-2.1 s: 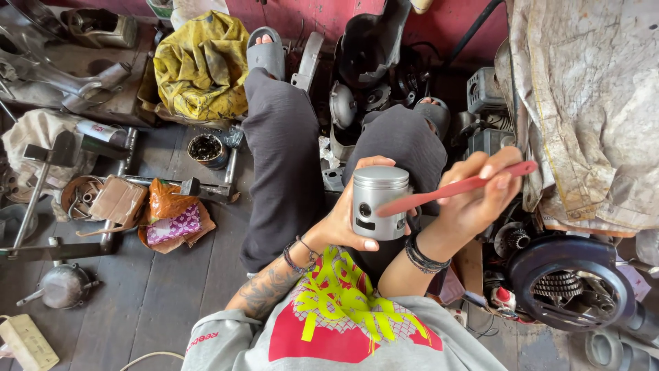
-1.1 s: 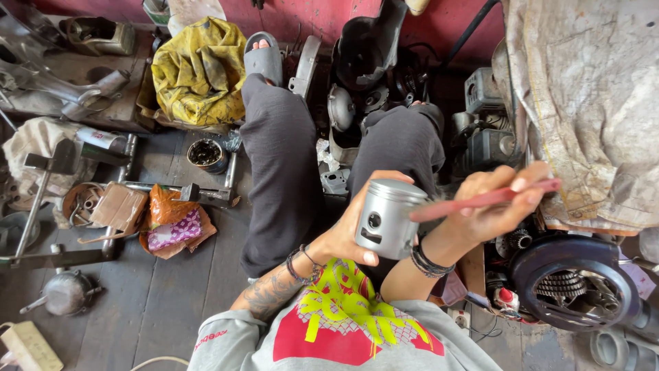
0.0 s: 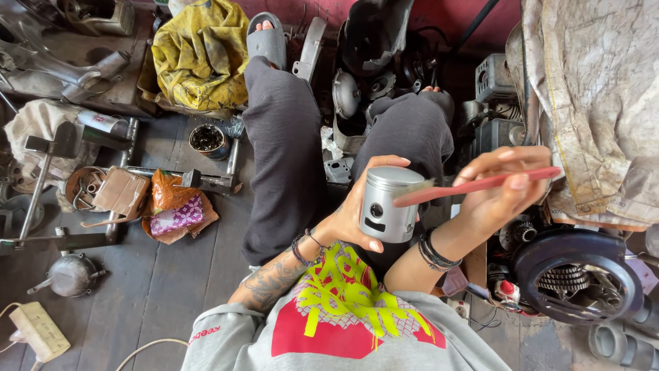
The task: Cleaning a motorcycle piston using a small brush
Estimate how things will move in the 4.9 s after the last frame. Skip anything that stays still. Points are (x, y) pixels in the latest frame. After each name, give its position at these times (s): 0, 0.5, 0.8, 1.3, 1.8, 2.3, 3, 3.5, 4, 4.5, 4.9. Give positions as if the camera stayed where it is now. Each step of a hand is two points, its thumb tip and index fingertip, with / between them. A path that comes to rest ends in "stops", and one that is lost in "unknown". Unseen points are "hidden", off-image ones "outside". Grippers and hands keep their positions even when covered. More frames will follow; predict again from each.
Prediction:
red-handled wire brush: (477, 185) (461, 196) (486, 186) (473, 191) (463, 196) (475, 193) (490, 190) (485, 192) (476, 191) (477, 186) (470, 185)
right hand: (528, 178)/(514, 156) (511, 180)/(492, 157) (534, 176)/(518, 152) (524, 180)/(509, 158) (515, 185)/(499, 164) (523, 179)/(509, 165) (536, 179)/(526, 172) (533, 179)/(521, 175) (522, 177)/(512, 169) (521, 172)/(509, 163) (514, 169)/(502, 161)

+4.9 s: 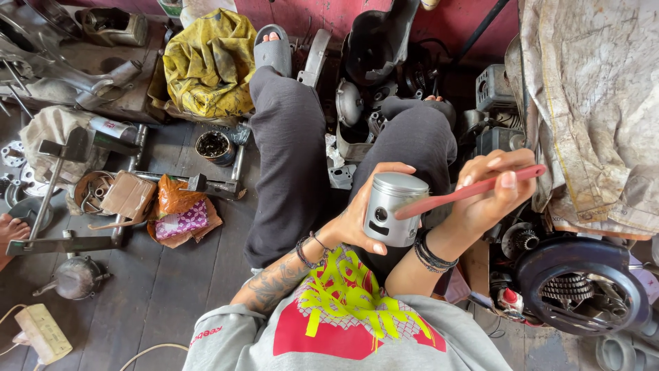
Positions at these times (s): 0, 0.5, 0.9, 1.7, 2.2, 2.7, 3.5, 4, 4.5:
red-handled wire brush: (470, 191) (485, 187) (486, 188) (484, 188) (477, 191) (476, 190) (476, 189) (478, 193) (483, 193)
right hand: (512, 174)/(500, 167) (524, 174)/(512, 167) (525, 176)/(515, 169) (524, 177)/(513, 169) (518, 176)/(508, 168) (516, 175)/(506, 168) (517, 174)/(506, 165) (515, 179)/(506, 171) (523, 180)/(517, 176)

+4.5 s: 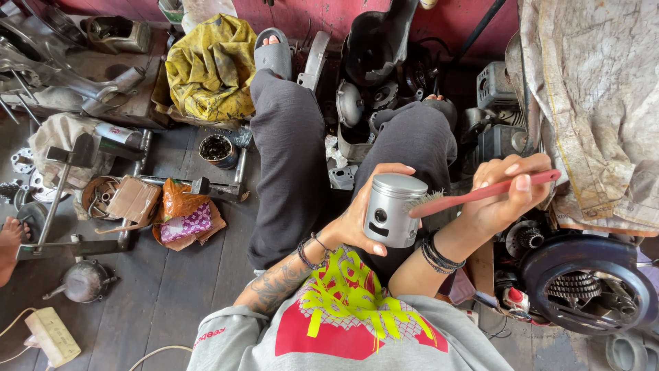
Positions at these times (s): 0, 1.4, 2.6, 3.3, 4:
red-handled wire brush: (485, 193) (485, 220) (476, 202) (461, 204) (480, 197)
right hand: (525, 179)/(520, 175) (519, 219)/(522, 206) (511, 184)/(539, 171) (493, 182)/(521, 163) (509, 177)/(540, 156)

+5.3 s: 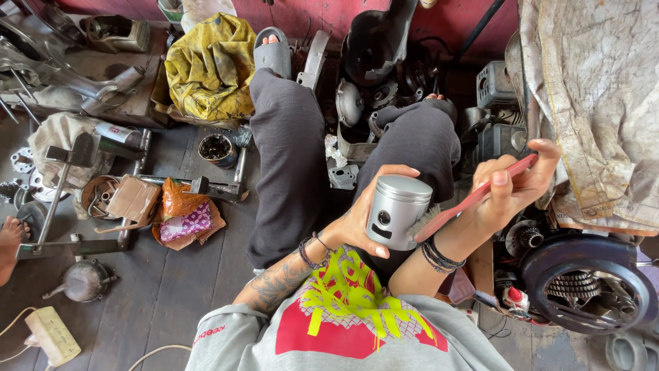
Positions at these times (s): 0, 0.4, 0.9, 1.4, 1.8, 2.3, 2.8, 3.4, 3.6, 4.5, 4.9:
right hand: (504, 174)/(536, 145) (508, 177)/(552, 137) (518, 171)/(526, 172) (512, 176)/(519, 174) (514, 176)/(520, 174) (511, 175)/(516, 175) (514, 174)/(517, 173) (522, 174)/(521, 168) (507, 179)/(507, 168) (514, 178)/(512, 164) (516, 177)/(513, 166)

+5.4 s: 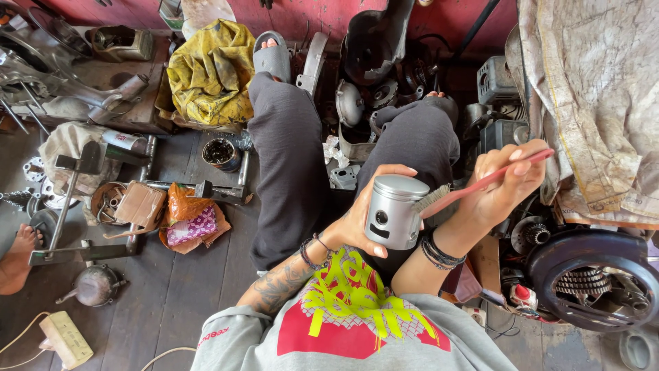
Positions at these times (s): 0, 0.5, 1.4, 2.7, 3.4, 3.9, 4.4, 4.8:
red-handled wire brush: (485, 182) (482, 189) (476, 199) (476, 196) (480, 194) (475, 199) (483, 186) (483, 186)
right hand: (524, 172)/(516, 163) (517, 178)/(515, 168) (507, 185)/(509, 175) (510, 183)/(508, 173) (517, 182)/(513, 173) (508, 186)/(509, 178) (517, 170)/(515, 166) (515, 167)/(516, 166)

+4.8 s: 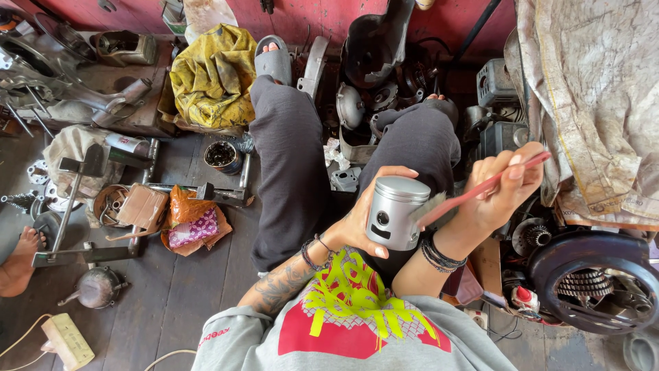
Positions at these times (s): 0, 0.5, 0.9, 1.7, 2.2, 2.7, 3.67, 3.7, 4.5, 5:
red-handled wire brush: (484, 187) (482, 187) (483, 189) (484, 197) (487, 191) (485, 194) (481, 201) stops
right hand: (517, 167)/(517, 166) (518, 171)/(516, 169) (518, 175)/(516, 170) (518, 189)/(521, 180) (527, 179)/(524, 172) (524, 182)/(522, 176) (515, 190)/(514, 180) (518, 187)/(516, 179) (511, 191)/(514, 184) (509, 189)/(510, 182)

